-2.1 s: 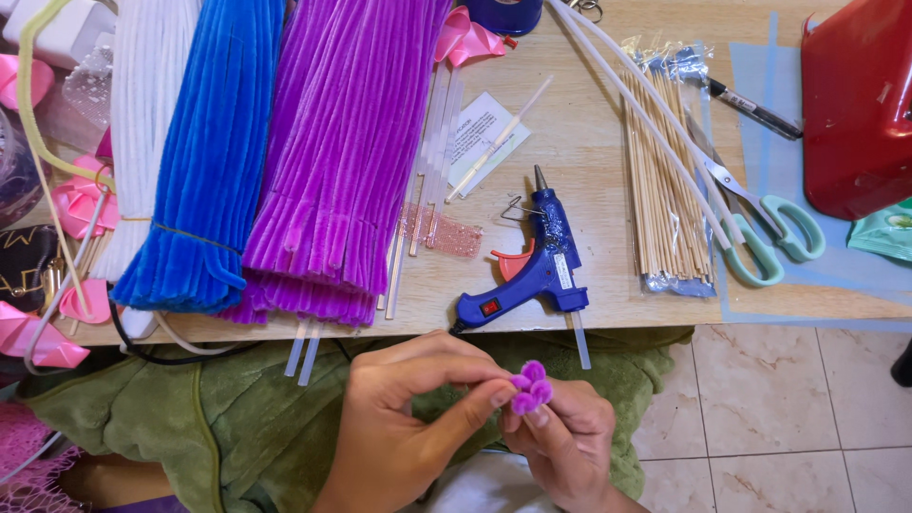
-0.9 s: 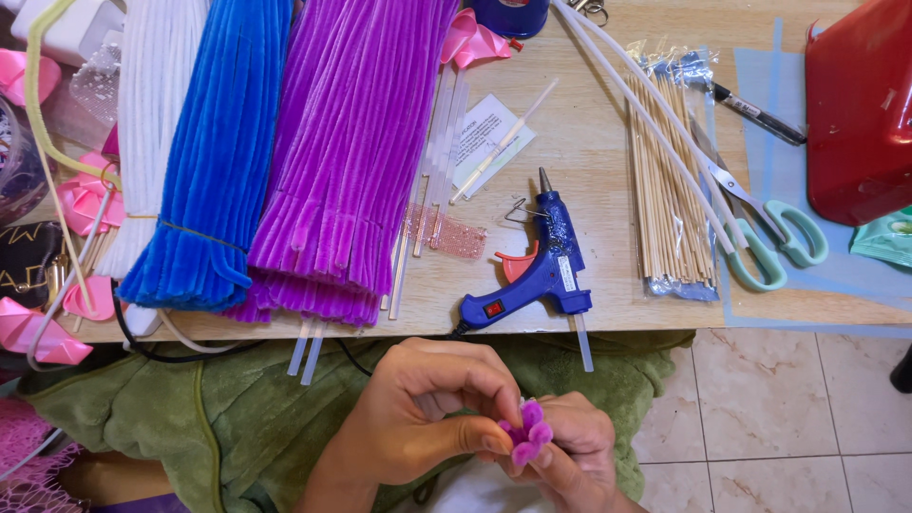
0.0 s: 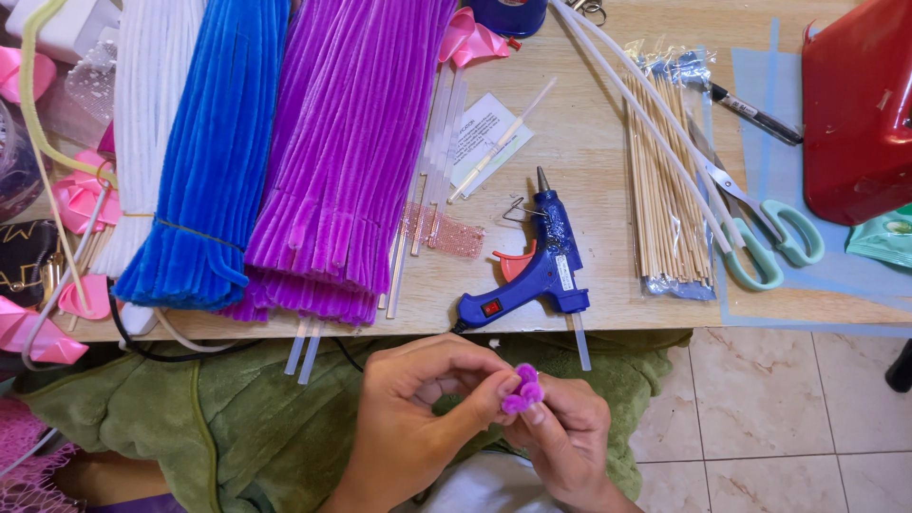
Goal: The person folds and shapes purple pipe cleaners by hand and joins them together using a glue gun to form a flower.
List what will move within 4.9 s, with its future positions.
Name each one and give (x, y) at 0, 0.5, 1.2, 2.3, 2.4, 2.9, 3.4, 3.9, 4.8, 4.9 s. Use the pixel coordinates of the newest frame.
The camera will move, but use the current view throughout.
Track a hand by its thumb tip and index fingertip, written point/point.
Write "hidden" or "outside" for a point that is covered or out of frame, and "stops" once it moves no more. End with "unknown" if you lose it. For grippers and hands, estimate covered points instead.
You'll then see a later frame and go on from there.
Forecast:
purple pipe cleaner flower: (523, 390) (534, 387) (516, 387) (525, 398) (528, 406) (526, 394) (525, 396) (526, 415) (520, 440) (516, 438)
left hand: (513, 378)/(514, 380) (515, 402)/(527, 388) (505, 364)/(530, 365) (506, 402)/(515, 388) (509, 415)/(515, 399) (511, 410)/(526, 391) (508, 406)/(525, 396) (510, 409)/(504, 416) (507, 424)/(519, 421) (506, 417)/(515, 420)
right hand: (530, 407)/(505, 415) (545, 403)/(522, 435) (526, 404)/(502, 421) (532, 412)/(512, 441) (536, 419)/(515, 450) (535, 413)/(518, 442) (531, 415)/(506, 430) (535, 422)/(505, 434) (527, 436)/(512, 451) (523, 434)/(509, 450)

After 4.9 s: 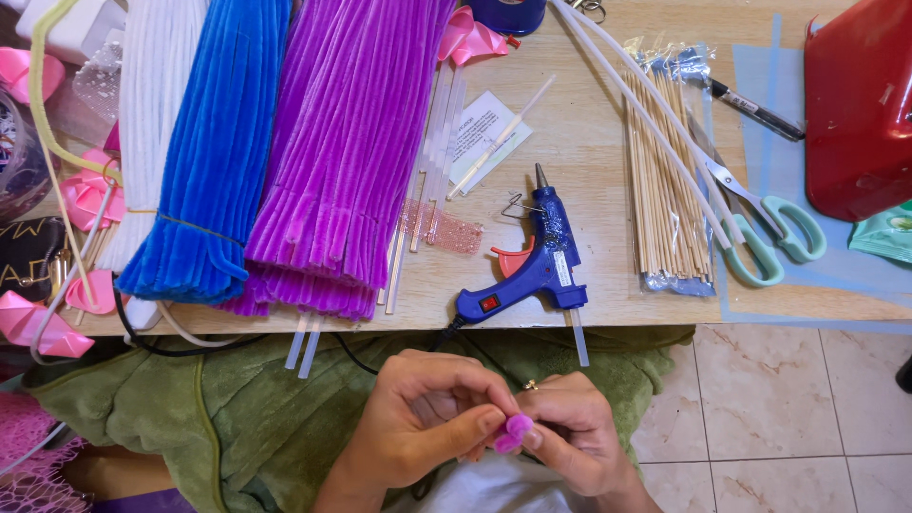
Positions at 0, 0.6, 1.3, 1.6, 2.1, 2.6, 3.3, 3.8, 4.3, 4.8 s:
purple pipe cleaner flower: (513, 433) (504, 398) (518, 372) (525, 355) (533, 358) (529, 352) (544, 350) (551, 377) (542, 398) (540, 383)
left hand: (503, 412)/(511, 415) (493, 380)/(476, 410) (505, 362)/(516, 353) (520, 369)/(518, 347) (523, 360)/(527, 353) (512, 345)/(521, 319) (522, 352)/(527, 321) (535, 372)/(545, 367) (530, 388)/(558, 370) (525, 377)/(541, 347)
right hand: (520, 430)/(507, 446) (512, 402)/(497, 401) (521, 385)/(495, 395) (526, 375)/(503, 375) (538, 379)/(518, 397) (538, 376)/(513, 395) (553, 373)/(529, 397) (560, 396)/(530, 407) (559, 410)/(523, 430) (553, 403)/(520, 408)

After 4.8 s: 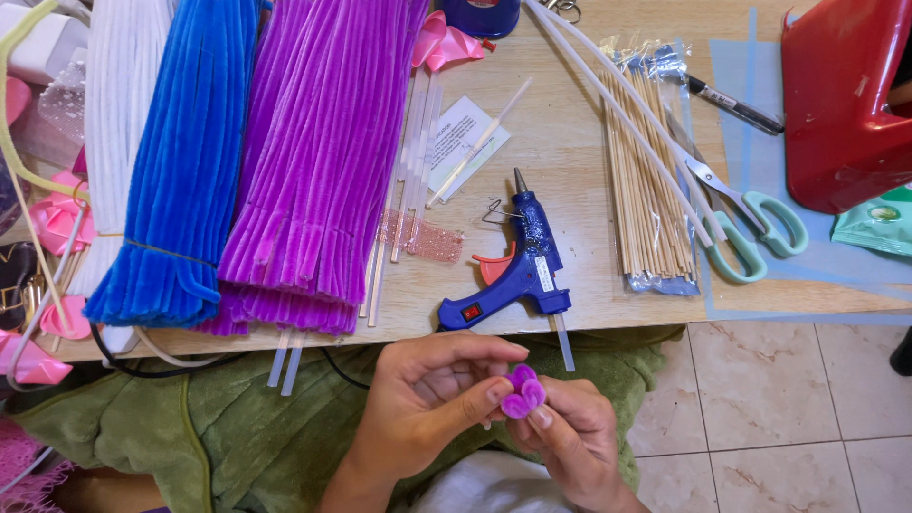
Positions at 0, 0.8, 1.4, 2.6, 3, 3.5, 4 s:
purple pipe cleaner flower: (523, 392) (514, 379) (515, 408) (524, 379) (528, 371) (526, 357) (525, 355)
left hand: (506, 387)/(522, 356) (532, 409)/(530, 346) (500, 394)/(501, 382) (550, 370)/(543, 376) (535, 377)/(536, 376) (523, 370)/(525, 370) (530, 359)/(529, 372)
right hand: (536, 411)/(505, 416) (529, 398)/(523, 427) (528, 419)/(493, 409) (541, 387)/(547, 427) (537, 389)/(531, 424) (533, 377)/(520, 403) (529, 377)/(531, 419)

